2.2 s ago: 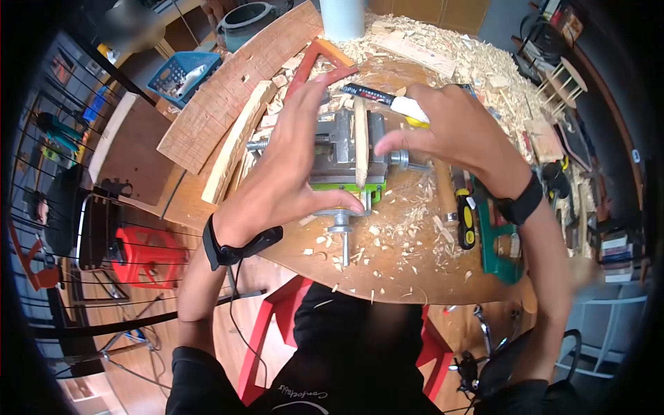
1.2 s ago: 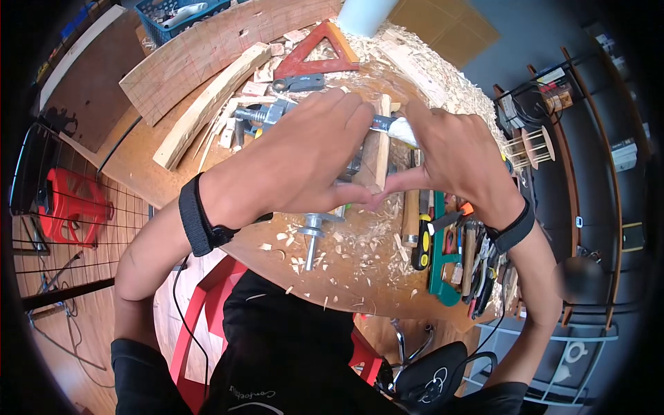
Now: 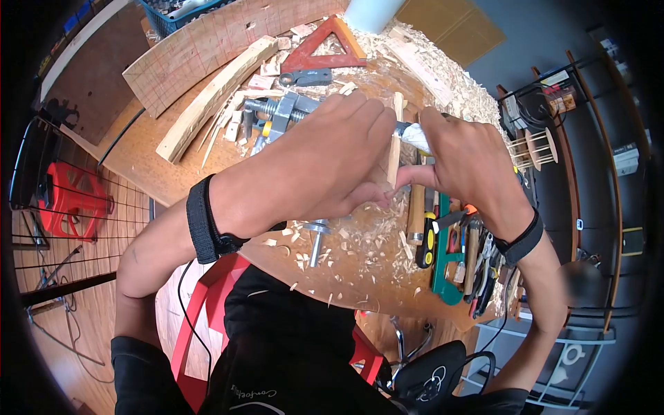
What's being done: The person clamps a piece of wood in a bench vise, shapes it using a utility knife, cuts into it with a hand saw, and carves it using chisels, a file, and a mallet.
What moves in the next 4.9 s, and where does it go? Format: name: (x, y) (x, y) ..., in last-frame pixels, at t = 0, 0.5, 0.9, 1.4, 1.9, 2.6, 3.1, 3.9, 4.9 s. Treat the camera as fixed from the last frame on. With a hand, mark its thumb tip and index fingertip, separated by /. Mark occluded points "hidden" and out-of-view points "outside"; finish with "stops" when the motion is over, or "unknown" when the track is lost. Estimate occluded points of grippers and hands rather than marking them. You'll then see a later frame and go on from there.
yellow utility knife with white wrap: (415, 135) (417, 143) (416, 143) (414, 168) (414, 149) (414, 156) (414, 163) (413, 163) (413, 175)
left hand: (375, 198)/(395, 119) (370, 195)/(393, 123) (365, 190)/(392, 124) (363, 200)/(392, 142) (371, 193)/(391, 133) (374, 189)/(391, 143) (375, 191)/(385, 152) (372, 185)/(378, 161) (383, 200)/(375, 171)
right hand: (389, 187)/(437, 134) (390, 200)/(445, 144) (387, 209)/(444, 145) (380, 214)/(439, 163) (383, 202)/(444, 151) (384, 197)/(442, 156) (383, 199)/(442, 164) (385, 195)/(442, 161) (380, 201)/(442, 170)

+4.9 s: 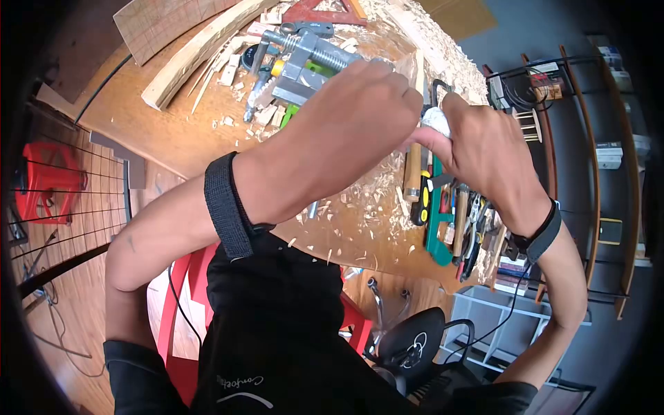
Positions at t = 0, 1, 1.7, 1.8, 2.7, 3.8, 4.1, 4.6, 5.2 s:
yellow utility knife with white wrap: (436, 120) (436, 127) (439, 127) (438, 127) (440, 126) (435, 111) (436, 94) (434, 90) (435, 107)
left hand: (405, 142)/(401, 111) (400, 134)/(400, 114) (396, 143)/(408, 101) (398, 138)/(401, 111) (389, 137)/(394, 118) (389, 134)/(395, 119) (392, 135)/(399, 88) (392, 133)/(400, 85) (392, 134)/(404, 98)
right hand: (401, 143)/(457, 122) (397, 144)/(459, 145) (413, 137)/(453, 128) (413, 137)/(452, 127) (409, 147)/(460, 121) (419, 144)/(466, 101) (422, 141)/(463, 82) (421, 139)/(458, 74) (419, 135)/(468, 100)

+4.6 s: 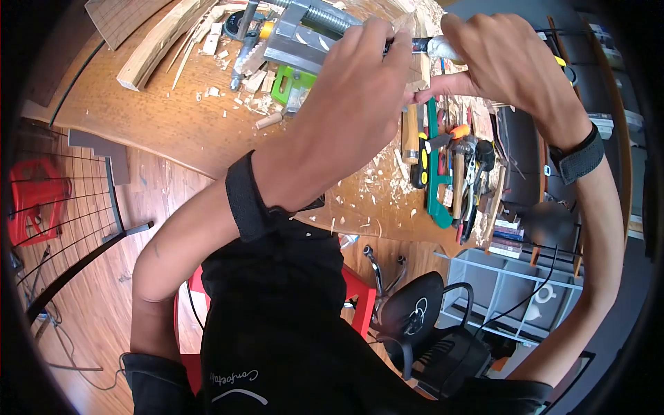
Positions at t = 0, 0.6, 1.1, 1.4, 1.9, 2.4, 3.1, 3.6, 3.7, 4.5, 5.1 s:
yellow utility knife with white wrap: (442, 48) (443, 64) (447, 60) (448, 69) (446, 71) (446, 75) (455, 78) (472, 80) (453, 87) (428, 65) (432, 67)
left hand: (399, 90)/(407, 41) (400, 91)/(412, 53) (399, 92)/(410, 62) (399, 96)/(411, 71) (402, 96)/(429, 55) (418, 93)/(410, 77) (411, 86)/(420, 34) (413, 63)/(452, 26) (411, 49)/(457, 15) (375, 42)/(436, 11) (371, 17)/(440, 13)
right hand: (429, 97)/(463, 33) (427, 93)/(474, 59) (429, 96)/(478, 58) (424, 91)/(475, 69) (420, 96)/(470, 73) (418, 98)/(473, 79) (421, 100)/(472, 85) (448, 85)/(463, 80) (444, 92)/(460, 85) (431, 79)/(442, 64) (429, 79)/(445, 68)

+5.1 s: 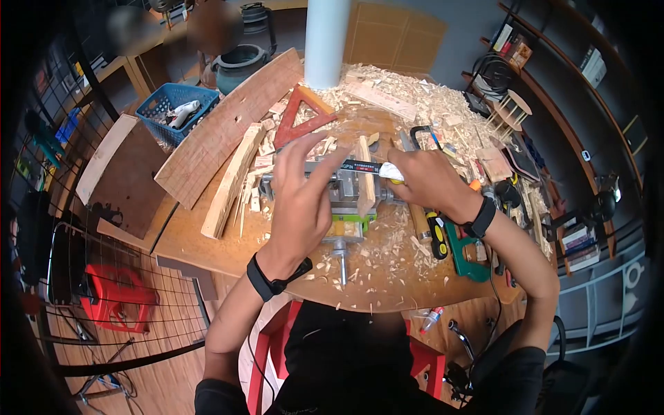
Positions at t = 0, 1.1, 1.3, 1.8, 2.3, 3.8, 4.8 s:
yellow utility knife with white wrap: (390, 171) (381, 156) (380, 153) (381, 161) (383, 172) (387, 184) (386, 180)
left hand: (313, 186)/(345, 158) (365, 217)/(354, 149) (365, 218)/(355, 140) (373, 215)/(355, 144) (377, 213)/(361, 158) (378, 218)/(360, 167) (378, 213)/(365, 164)
right hand: (392, 181)/(399, 166) (372, 206)/(395, 147) (373, 203)/(394, 146) (368, 202)/(394, 156) (369, 200)/(397, 167) (372, 206)/(401, 179) (372, 203)/(399, 174)

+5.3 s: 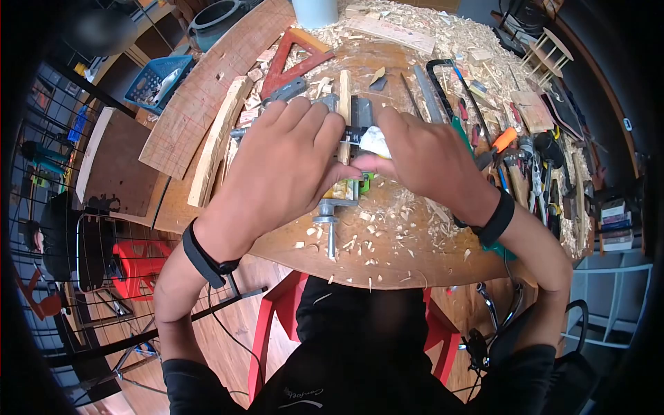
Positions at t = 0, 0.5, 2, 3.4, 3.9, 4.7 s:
yellow utility knife with white wrap: (373, 140) (368, 140) (368, 159) (365, 155) (363, 166) (413, 109)
left hand: (357, 178)/(332, 128) (349, 172)/(333, 126) (351, 173)/(328, 143) (345, 170)/(337, 127) (336, 170)/(328, 139) (259, 157)/(277, 137)
right hand: (355, 170)/(393, 131) (352, 175)/(389, 135) (354, 175)/(387, 153) (352, 174)/(386, 148) (340, 181)/(378, 157) (389, 115)/(413, 105)

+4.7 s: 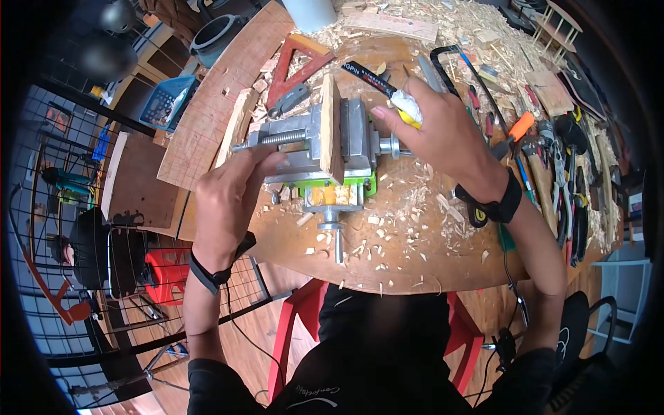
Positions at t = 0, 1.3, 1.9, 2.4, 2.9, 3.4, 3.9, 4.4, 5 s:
yellow utility knife with white wrap: (406, 105) (389, 181) (382, 107) (386, 121) (373, 101) (321, 98) (313, 102) (321, 104) (318, 101)
metal bench vise with green base: (337, 150) (338, 144) (333, 153) (330, 149) (328, 155) (282, 157) stops
short shaped wood piece: (331, 127) (320, 130) (310, 129) (314, 129) (307, 128) stops
left hand: (254, 172)/(268, 151) (330, 177)/(327, 110) (321, 146)/(317, 99) (310, 158)/(314, 121) (291, 147)/(313, 119) (331, 174)/(253, 130) (357, 160)/(269, 134) (361, 159)/(276, 134) (356, 159)/(281, 134)
right hand: (378, 115)/(406, 100) (372, 194)/(389, 171) (346, 129)/(383, 101) (347, 152)/(372, 125) (369, 140)/(370, 83) (368, 139)/(304, 75) (371, 134)/(297, 78) (371, 131)/(303, 78) (366, 128)/(300, 72)

